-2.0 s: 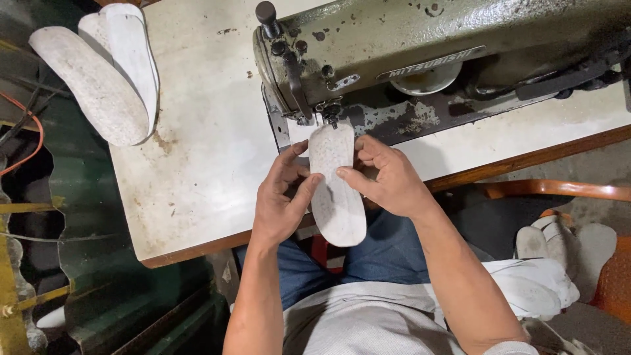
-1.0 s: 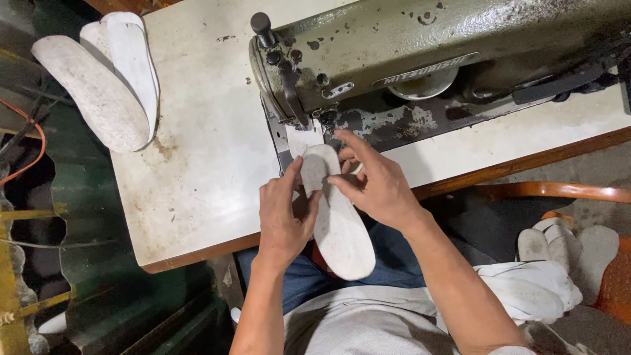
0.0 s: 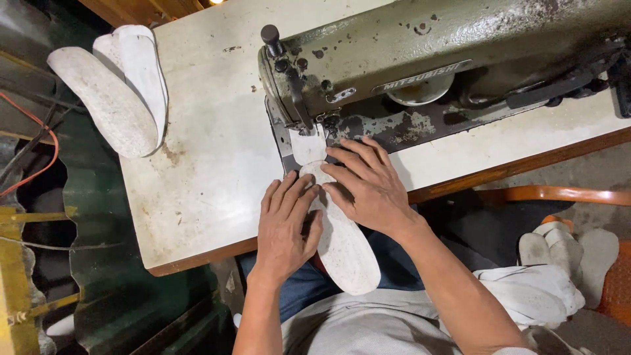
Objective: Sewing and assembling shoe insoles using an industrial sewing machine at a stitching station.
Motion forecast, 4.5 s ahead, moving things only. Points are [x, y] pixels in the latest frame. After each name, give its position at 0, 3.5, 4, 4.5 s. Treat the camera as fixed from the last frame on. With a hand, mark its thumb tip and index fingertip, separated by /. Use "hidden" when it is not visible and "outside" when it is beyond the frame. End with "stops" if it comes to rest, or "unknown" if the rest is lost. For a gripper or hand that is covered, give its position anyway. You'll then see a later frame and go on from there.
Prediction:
left hand: [318, 211]/[319, 190] [338, 210]/[318, 177] stops

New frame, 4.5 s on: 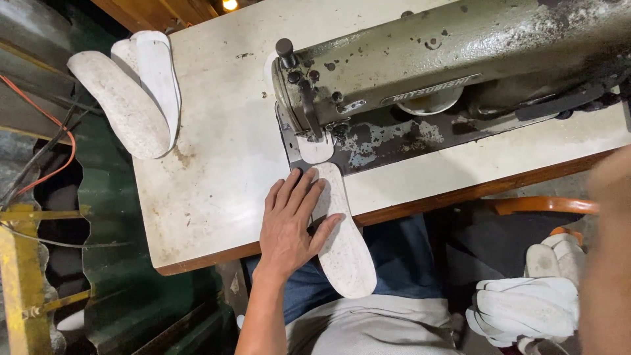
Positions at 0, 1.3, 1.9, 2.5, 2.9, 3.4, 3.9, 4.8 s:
white insole: [339, 231] [343, 225] [343, 220] [338, 212] [334, 206] [331, 205] [333, 202] [328, 188]
white insole: [314, 147] [314, 147] [314, 147] [314, 147] [314, 147] [314, 147] [314, 147] [256, 73]
left hand: [341, 215]/[324, 181] [317, 195]/[319, 175] [317, 184]/[317, 160] [314, 180]/[310, 155] [308, 179]/[309, 154] [304, 178]/[307, 157] [307, 180]/[305, 161] [275, 135]/[276, 111]

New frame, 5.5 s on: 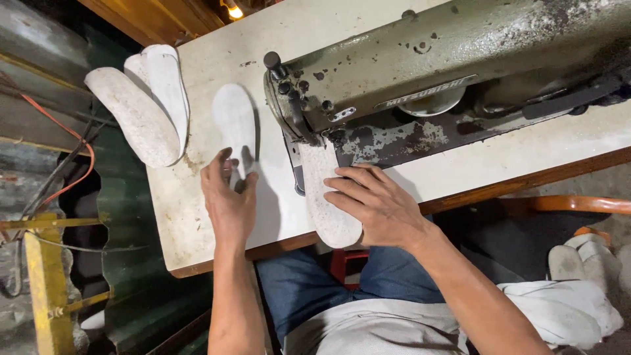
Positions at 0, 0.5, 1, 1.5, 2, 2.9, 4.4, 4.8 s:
white insole: [323, 181] [323, 176] [322, 172] [320, 167] [319, 165] [320, 165] [313, 157] [314, 155]
white insole: [237, 133] [139, 125] [136, 118] [139, 109] [162, 121] [163, 131] stops
stack of white insoles: [151, 106] [151, 106] [151, 106] [165, 95] [183, 111] [188, 117] stops
left hand: [253, 178]/[229, 156] [168, 167]/[163, 162] [190, 157]/[170, 149] [159, 137]/[123, 131] [165, 144]/[145, 135] [340, 219]/[322, 187] [328, 210]/[303, 177] [327, 210]/[301, 177]
right hand: [344, 208]/[328, 201] [345, 221]/[326, 198] [323, 249]/[321, 199] [322, 243]/[326, 199] [322, 233]/[328, 197] [342, 192]/[337, 176] [336, 207]/[339, 165] [333, 206]/[339, 163]

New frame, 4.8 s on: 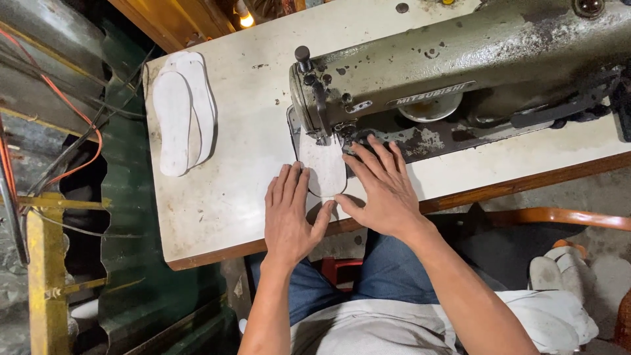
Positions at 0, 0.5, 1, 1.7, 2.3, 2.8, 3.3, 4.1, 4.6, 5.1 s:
white insole: [320, 150] [320, 149] [320, 148] [320, 154] [319, 153] [319, 150] [316, 148] [331, 181] [336, 183] [336, 177]
left hand: [331, 202]/[308, 171] [331, 202]/[308, 171] [306, 189]/[300, 166] [294, 134]/[304, 114] [299, 135]/[307, 110] [299, 134]/[304, 105] [296, 133]/[295, 111] [351, 236]/[339, 211] [353, 244]/[345, 215] [347, 236]/[331, 203]
right hand: [336, 199]/[344, 159] [335, 192]/[344, 156] [335, 184]/[344, 150] [335, 175]/[346, 150] [335, 171]/[344, 147] [337, 173]/[338, 156] [336, 173]/[342, 151] [352, 164]/[352, 147] stops

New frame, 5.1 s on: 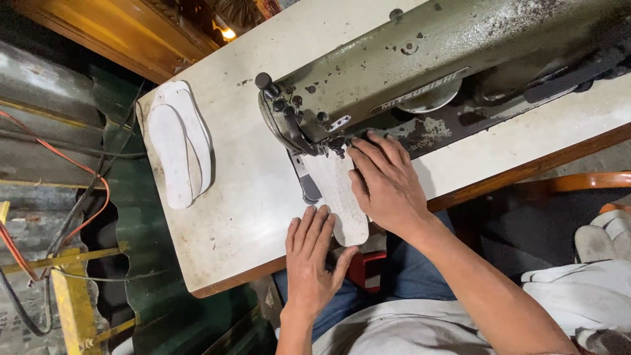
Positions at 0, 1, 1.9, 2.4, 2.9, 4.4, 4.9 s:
white insole: [334, 187] [330, 175] [329, 167] [328, 165] [327, 164] [323, 162] [322, 164]
left hand: [357, 247]/[334, 216] [346, 236]/[326, 204] [344, 222]/[320, 192] [345, 213]/[319, 186] [343, 206]/[318, 180] [309, 184]/[294, 158] [286, 134]/[271, 110]
right hand: [351, 171]/[349, 149] [351, 173]/[348, 152] [350, 173]/[347, 152] [348, 174]/[347, 158] [348, 174]/[346, 159] [338, 183]/[343, 156] [335, 181]/[344, 156]

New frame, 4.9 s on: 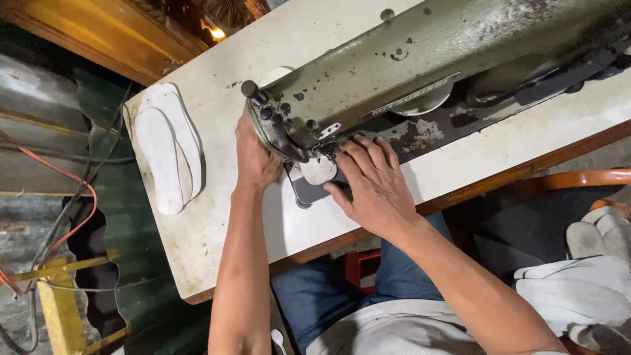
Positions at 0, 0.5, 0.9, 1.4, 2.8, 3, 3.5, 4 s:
white insole: [315, 168] [314, 165] [313, 161] [309, 161] [317, 208] [316, 205] [332, 200] [329, 193]
left hand: [279, 137]/[263, 112] [283, 126]/[267, 101] [284, 137]/[277, 103] [283, 145]/[277, 120] [349, 268]/[330, 236] [340, 265]/[330, 236] [357, 251]/[362, 237] [357, 246]/[361, 229]
right hand: [328, 186]/[337, 160] [327, 184]/[338, 162] [328, 186]/[334, 161] [329, 189]/[335, 162] [340, 183]/[335, 162] [340, 183]/[336, 163] stops

